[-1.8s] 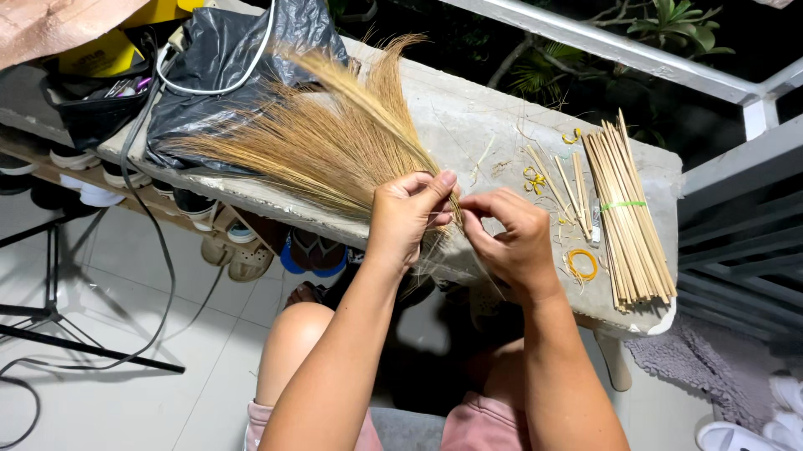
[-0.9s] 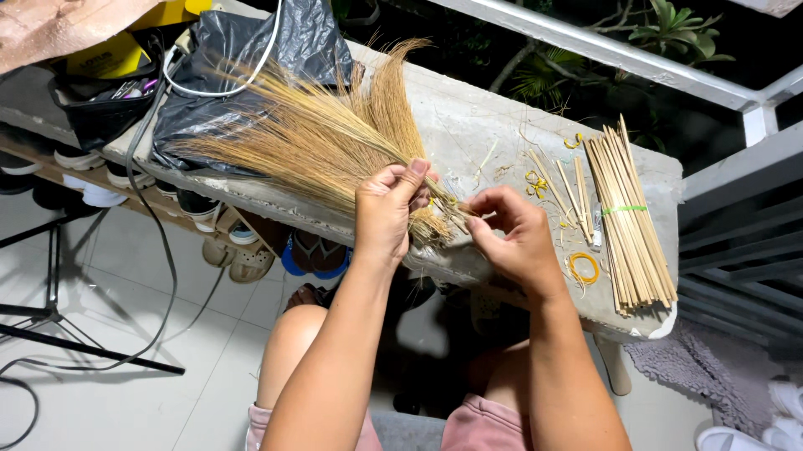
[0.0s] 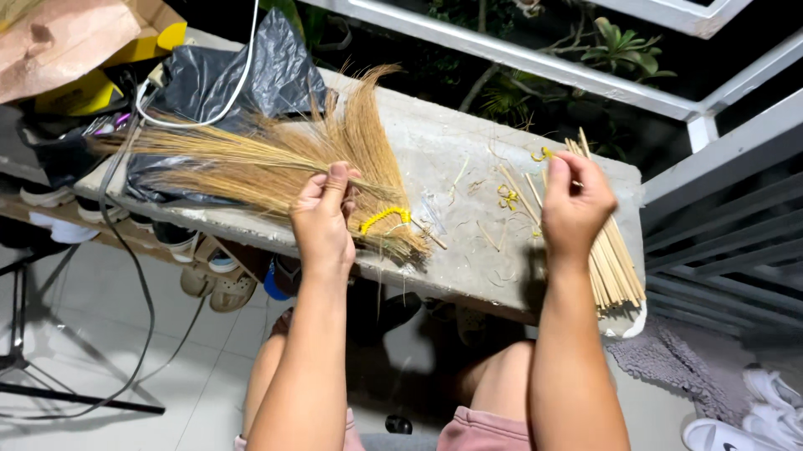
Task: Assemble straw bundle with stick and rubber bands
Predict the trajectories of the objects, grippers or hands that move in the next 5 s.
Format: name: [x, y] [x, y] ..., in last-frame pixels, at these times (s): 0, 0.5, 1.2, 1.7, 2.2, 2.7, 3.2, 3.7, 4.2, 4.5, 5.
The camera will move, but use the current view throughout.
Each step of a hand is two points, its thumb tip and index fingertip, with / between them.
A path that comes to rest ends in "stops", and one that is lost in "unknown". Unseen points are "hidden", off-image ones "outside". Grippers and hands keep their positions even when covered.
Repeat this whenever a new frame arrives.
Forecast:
small bundle of golden straw: [276, 159] [311, 152] [221, 159] [319, 162] [336, 135] [353, 135] [361, 123] [532, 114] [646, 107] [610, 109] [450, 127]
left hand: [340, 164]/[346, 173] [392, 170]/[397, 178] [280, 139]/[295, 129] [377, 149]/[390, 147] [410, 147]/[418, 155] [449, 159]/[453, 167] [453, 167]/[453, 181] [323, 162]/[326, 149] [499, 250]/[487, 260] [505, 214]/[502, 201] [486, 204]/[476, 187]
right hand: [558, 157]/[558, 151] [480, 190]/[471, 179] [505, 182]/[500, 164] [479, 197]/[504, 147] [474, 203]/[465, 173] [457, 199]/[465, 166] [462, 199]/[454, 191] [536, 173]/[522, 179] [620, 161]/[611, 162] [600, 175]/[587, 178] [481, 198]/[464, 219]

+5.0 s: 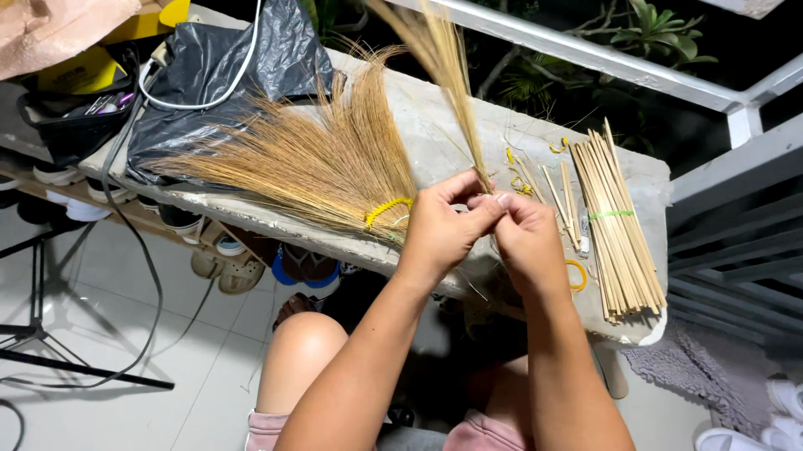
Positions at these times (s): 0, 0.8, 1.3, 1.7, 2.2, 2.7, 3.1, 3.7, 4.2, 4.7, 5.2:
small bundle of golden straw: [462, 113] [434, 102] [442, 109] [466, 117] [483, 124] [384, 102] [383, 95] [391, 99] [331, 102] [189, 123] [312, 76]
left hand: [497, 197]/[488, 178] [473, 182]/[470, 188] [468, 182]/[467, 193] [473, 188]/[489, 190] [470, 213]/[474, 229] [426, 175]/[432, 169] [440, 170]/[438, 164] [458, 166]/[456, 162] [420, 148]/[427, 139] [265, 125]/[267, 122] [388, 148]/[387, 139]
right hand: [491, 191]/[472, 212] [480, 208]/[458, 212] [475, 214]/[455, 226] [532, 179]/[516, 164] [480, 192]/[477, 192] [585, 162]/[599, 153] [486, 185]/[483, 176] [482, 194]/[469, 179] [500, 215]/[487, 225] [649, 184]/[633, 185] [711, 176]/[707, 169]

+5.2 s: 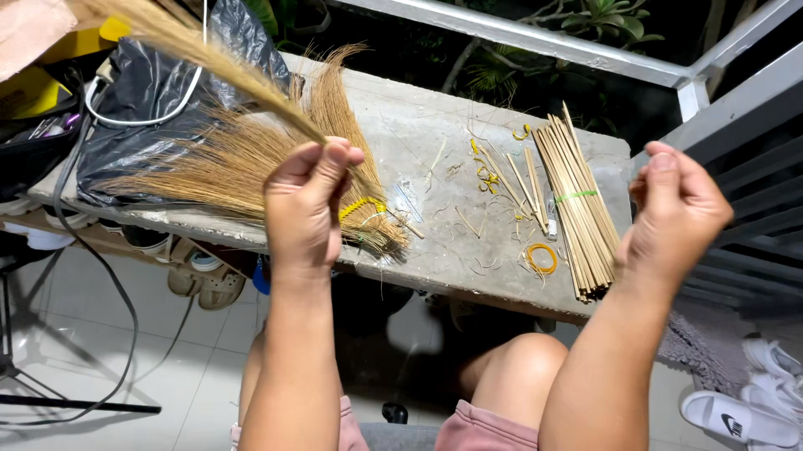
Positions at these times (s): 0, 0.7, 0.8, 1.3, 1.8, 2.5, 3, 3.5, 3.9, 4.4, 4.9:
small bundle of golden straw: [251, 84] [298, 84] [266, 82] [298, 92] [363, 85] [423, 93] [383, 103] [337, 116] [131, 129] [198, 125] [185, 131]
left hand: [339, 150]/[338, 142] [388, 151]/[387, 148] [380, 147]/[383, 143] [398, 157]/[395, 147] [416, 162]/[408, 163] [415, 159]/[390, 132] [439, 191]/[437, 184] [410, 184]/[409, 179] [236, 156]/[250, 152] [272, 175]/[284, 179] [258, 178]/[270, 177]
right hand: [658, 152]/[654, 145] [497, 136]/[501, 113] [477, 147]/[458, 132] [409, 187]/[414, 169] [413, 190]/[395, 187] [444, 176]/[434, 178] [434, 192]/[424, 201] [412, 201]/[396, 198] [418, 187]/[418, 175] [351, 235]/[354, 232] [354, 234]/[358, 236]

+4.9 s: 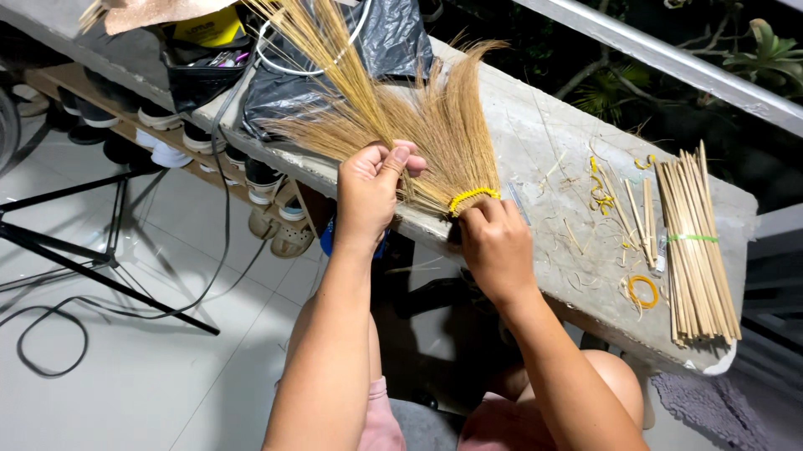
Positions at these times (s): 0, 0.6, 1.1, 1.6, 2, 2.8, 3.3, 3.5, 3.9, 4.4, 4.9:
small bundle of golden straw: [354, 88] [355, 83] [302, 79] [331, 82] [330, 84] [582, 291] [574, 211] [539, 183] [540, 147] [520, 144] [504, 149]
few thin straw strands: hidden hidden hidden hidden hidden [462, 213] [579, 177] [713, 162] outside [762, 192] [567, 190]
left hand: [401, 146]/[410, 148] [406, 143]/[411, 145] [382, 133]/[390, 132] [393, 139]/[400, 139] [394, 139]/[400, 140] [508, 234]/[513, 249] [498, 237]/[507, 227] [502, 232]/[506, 220] [513, 216]/[518, 211] [570, 240]/[571, 249] [555, 234]/[556, 239]
right hand: [464, 219]/[468, 223] [468, 211]/[469, 213] [491, 199]/[489, 199] [474, 248]/[476, 212] [488, 233]/[486, 200] [509, 194]/[503, 173] [677, 143]/[659, 137] outside outside [679, 252]/[690, 248] [567, 265]/[579, 262]

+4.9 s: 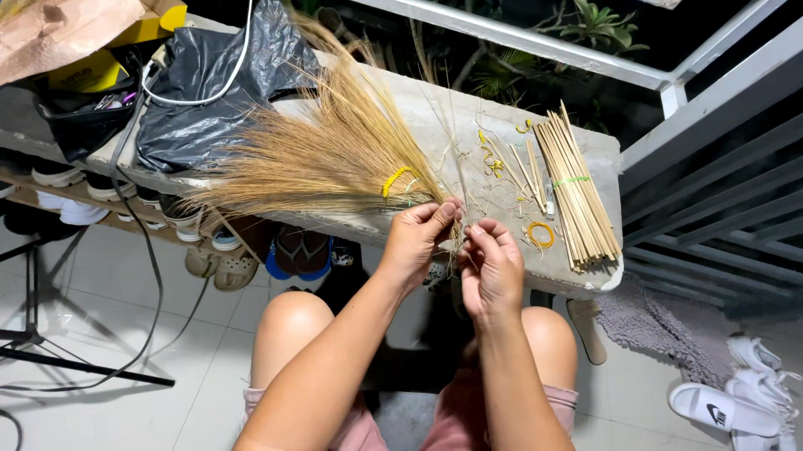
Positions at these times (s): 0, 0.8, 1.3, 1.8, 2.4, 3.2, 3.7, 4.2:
small bundle of golden straw: [395, 138] [388, 131] [404, 129] [429, 131] [382, 138] [409, 132] [467, 161] [760, 326]
left hand: [456, 203]/[459, 207] [452, 201]/[456, 207] [456, 205]/[458, 206] [455, 213]/[456, 217] [444, 200]/[441, 195] [456, 213]/[446, 220] [536, 239]/[533, 241] outside
right hand: [472, 227]/[482, 223] [467, 216]/[474, 212] [460, 216]/[462, 211] [460, 221]/[460, 205] [463, 225]/[470, 204] [456, 226]/[441, 227] [534, 250]/[520, 246] outside

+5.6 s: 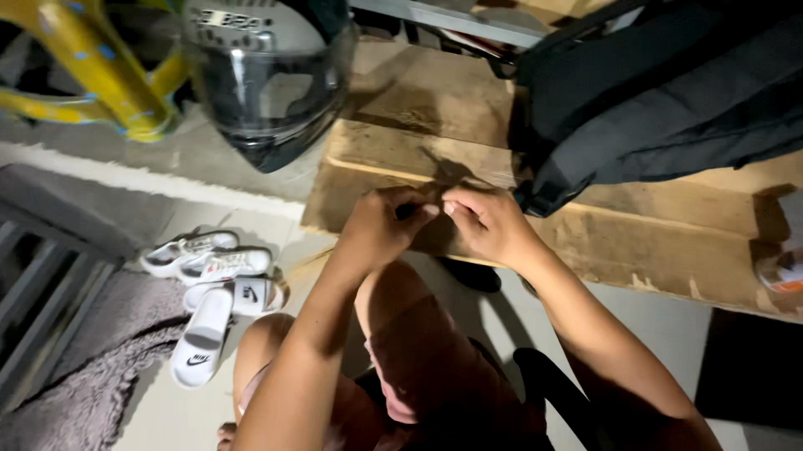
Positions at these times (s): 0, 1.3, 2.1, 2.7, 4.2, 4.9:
small bundle of golden straw: [320, 257] [421, 169] [427, 163] stops
small metal cutter blade: hidden [520, 105] [510, 114] [509, 114] [507, 115] [510, 121]
left hand: [431, 207]/[435, 199] [493, 116]/[497, 115] [497, 124]/[495, 126] stops
right hand: [452, 208]/[442, 208] [535, 118]/[540, 109] [520, 117]/[515, 113] [518, 122]/[513, 110] [517, 121]/[508, 121] [523, 126]/[519, 131]

